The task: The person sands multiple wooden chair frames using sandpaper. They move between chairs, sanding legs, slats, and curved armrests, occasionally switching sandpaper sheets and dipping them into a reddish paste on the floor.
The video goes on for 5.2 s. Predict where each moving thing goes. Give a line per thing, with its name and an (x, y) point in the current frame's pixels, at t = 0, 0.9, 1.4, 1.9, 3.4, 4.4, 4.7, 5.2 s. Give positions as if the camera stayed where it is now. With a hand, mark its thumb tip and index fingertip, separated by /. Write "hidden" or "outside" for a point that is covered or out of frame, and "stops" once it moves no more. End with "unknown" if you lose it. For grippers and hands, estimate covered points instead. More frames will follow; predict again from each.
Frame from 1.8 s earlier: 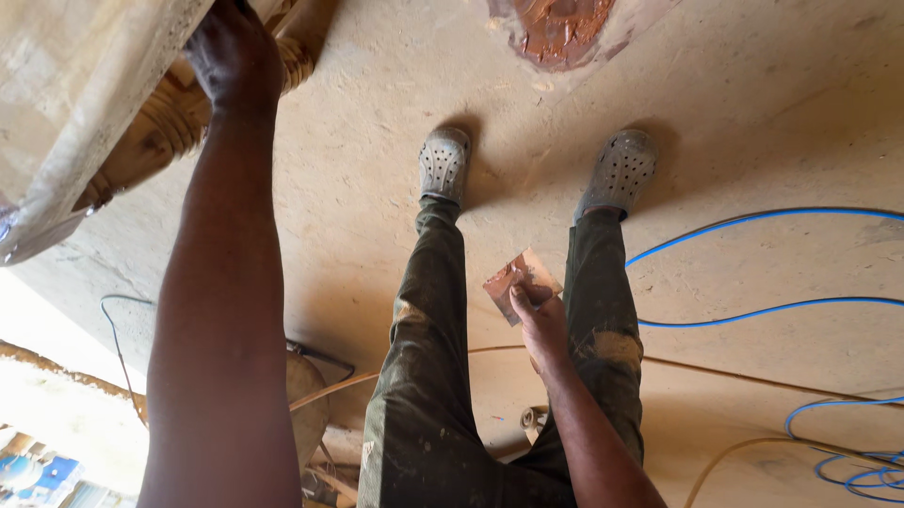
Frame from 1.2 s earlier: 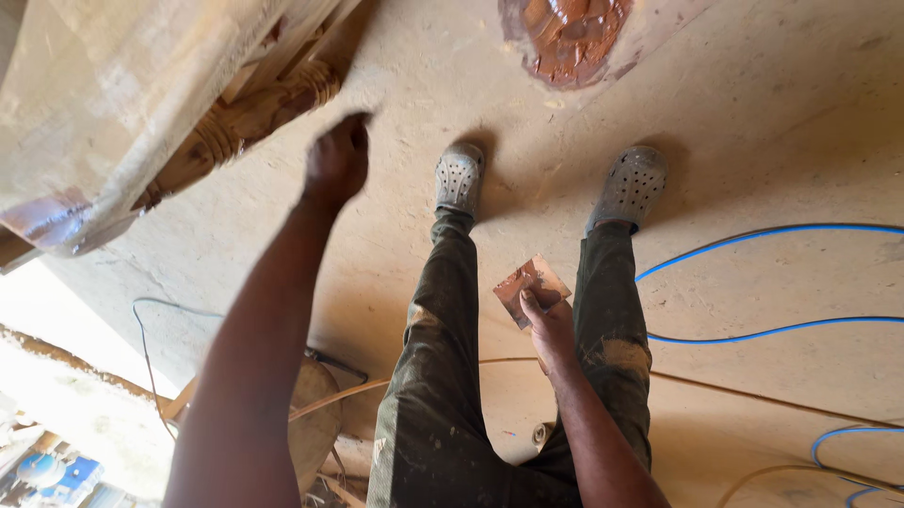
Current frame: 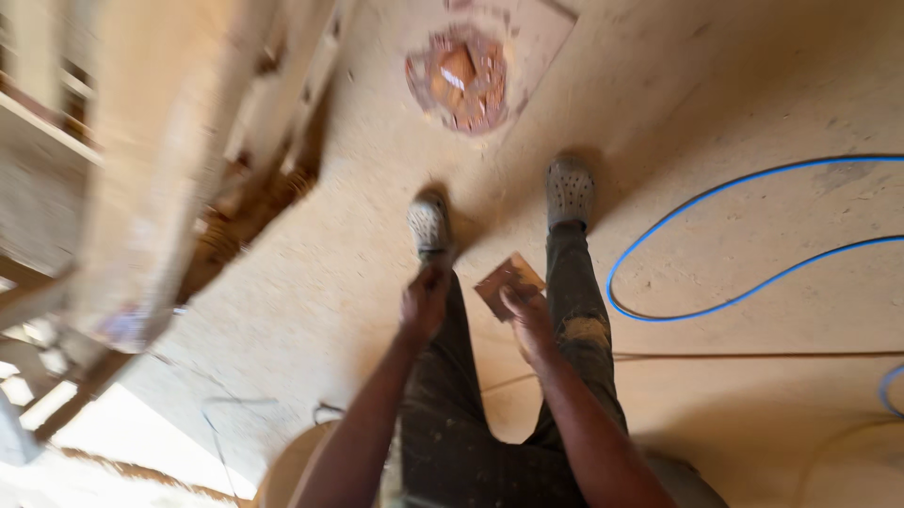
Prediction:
metal scraper coated with reddish paste: (508, 285) (558, 284) (470, 377) (325, 395) (3, 389) outside outside outside
dark thin metal scraper: (442, 262) (420, 329) (372, 382) (304, 418) (116, 426) outside outside outside
left hand: (448, 274)/(442, 262) (434, 357)/(424, 318) (385, 411)/(374, 362) (317, 434)/(309, 401) (117, 433)/(113, 412) outside outside outside
right hand: (506, 289)/(505, 287) (561, 296)/(542, 272) (475, 402)/(441, 339) (328, 410)/(322, 375) outside outside outside outside

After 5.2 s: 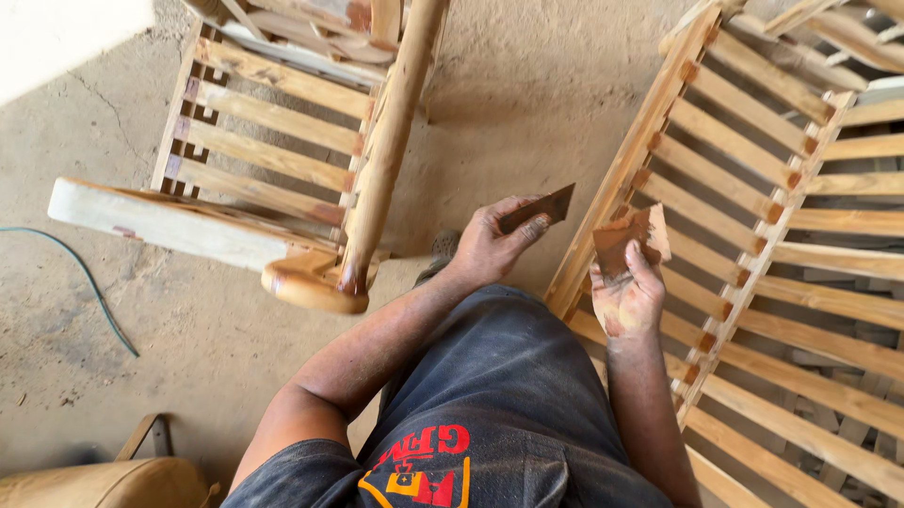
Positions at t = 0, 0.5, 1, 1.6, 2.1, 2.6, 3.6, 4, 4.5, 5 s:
metal scraper coated with reddish paste: (631, 241) (688, 176) (718, 65) outside outside outside outside outside outside outside
dark thin metal scraper: (538, 209) (606, 126) (622, 42) outside outside outside outside outside outside outside
left hand: (544, 223)/(544, 208) (614, 133)/(611, 123) (630, 50)/(624, 43) outside outside outside outside outside outside outside
right hand: (635, 248)/(636, 227) (694, 179)/(693, 166) (721, 65)/(721, 46) outside outside outside outside outside outside outside

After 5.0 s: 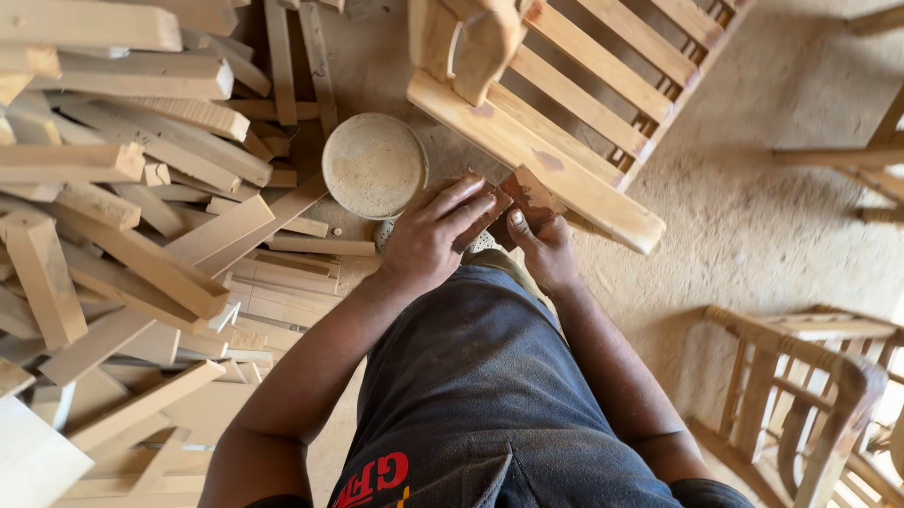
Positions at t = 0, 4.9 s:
metal scraper coated with reddish paste: (528, 202) (566, 329)
right hand: (513, 211)/(505, 214) (572, 327)/(567, 323)

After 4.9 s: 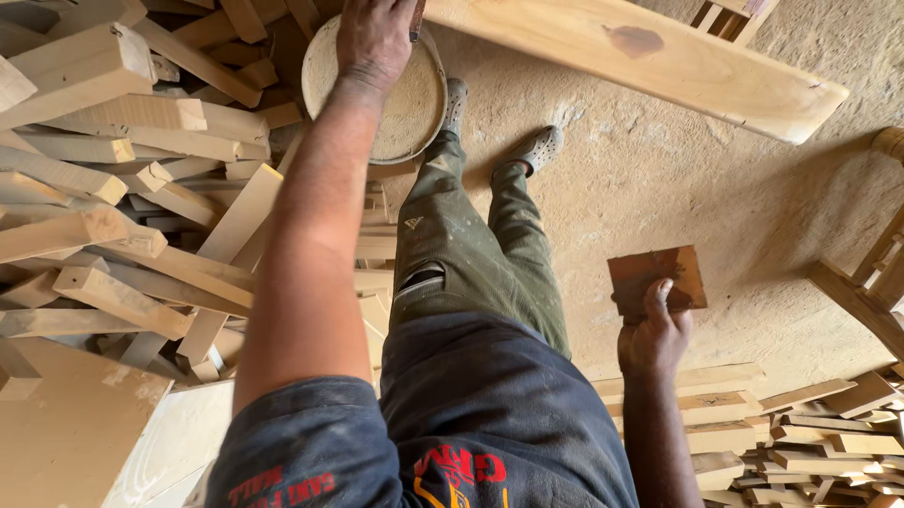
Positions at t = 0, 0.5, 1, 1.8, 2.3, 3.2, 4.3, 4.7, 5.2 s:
metal scraper coated with reddish paste: (657, 279) (665, 273) (633, 254) (684, 250) (706, 306) (838, 306) outside outside outside
dark thin metal scraper: hidden hidden hidden (557, 88) (657, 108) outside outside outside outside
right hand: (665, 282)/(659, 267) (675, 272)/(668, 256) (644, 254)/(631, 242) (701, 262)/(691, 238) (720, 318)/(713, 296) (849, 311)/(842, 299) outside outside outside

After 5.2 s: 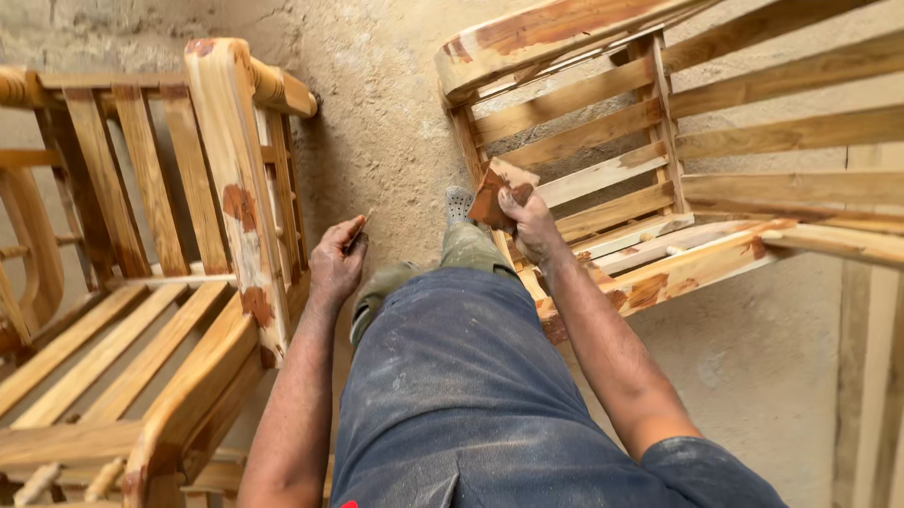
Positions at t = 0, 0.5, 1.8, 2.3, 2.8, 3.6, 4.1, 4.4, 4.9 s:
metal scraper coated with reddish paste: (503, 193) (444, 138) (416, 53) (408, 59) (386, 59) (346, 34) (332, 34) (310, 39) (300, 114)
dark thin metal scraper: (356, 231) (326, 183) (282, 165) (281, 150) (319, 80) (268, 32) (263, 53) (266, 79) (300, 170)
left hand: (364, 235)/(362, 217) (336, 191)/(324, 168) (290, 168)/(283, 153) (290, 151)/(282, 133) (325, 88)/(314, 49) (262, 46)/(274, 20) (278, 63)/(271, 23) (285, 93)/(266, 49) (309, 193)/(297, 154)
right hand: (503, 190)/(496, 186) (444, 131)/(436, 130) (407, 41)/(408, 42) (398, 44)/(403, 46) (374, 51)/(379, 48) (339, 14)/(339, 14) (324, 15)/(323, 21) (300, 24)/(296, 39) (290, 110)/(282, 119)

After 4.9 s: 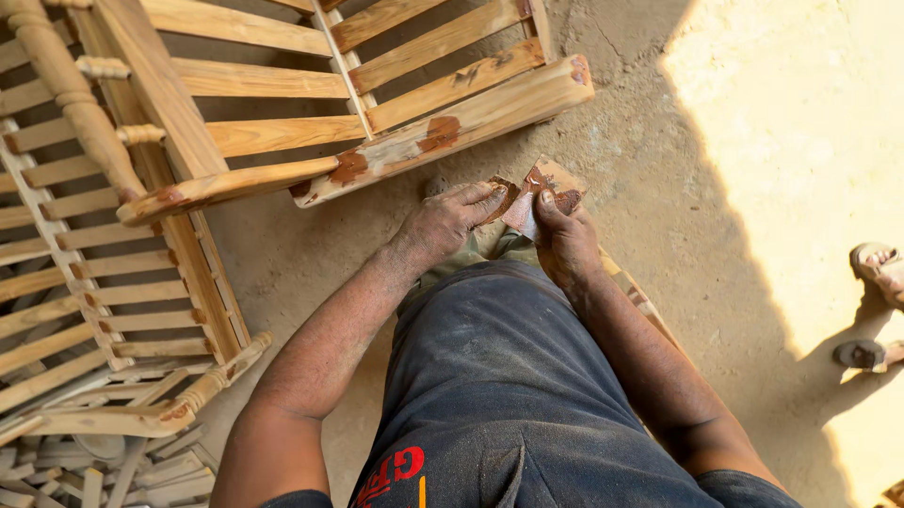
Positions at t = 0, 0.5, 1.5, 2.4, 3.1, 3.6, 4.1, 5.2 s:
metal scraper coated with reddish paste: (544, 198) (424, 198) (202, 227) (79, 183) outside outside outside outside
dark thin metal scraper: (493, 200) (367, 265) (195, 293) (41, 210) (1, 106) outside outside outside
left hand: (475, 211)/(508, 197) (351, 261)/(365, 248) (193, 296)/(189, 285) (61, 230)/(42, 209) outside/(6, 98) outside outside outside
right hand: (546, 192)/(535, 178) (421, 196)/(411, 185) (194, 230)/(206, 233) (67, 184)/(96, 196) outside/(11, 4) outside outside outside

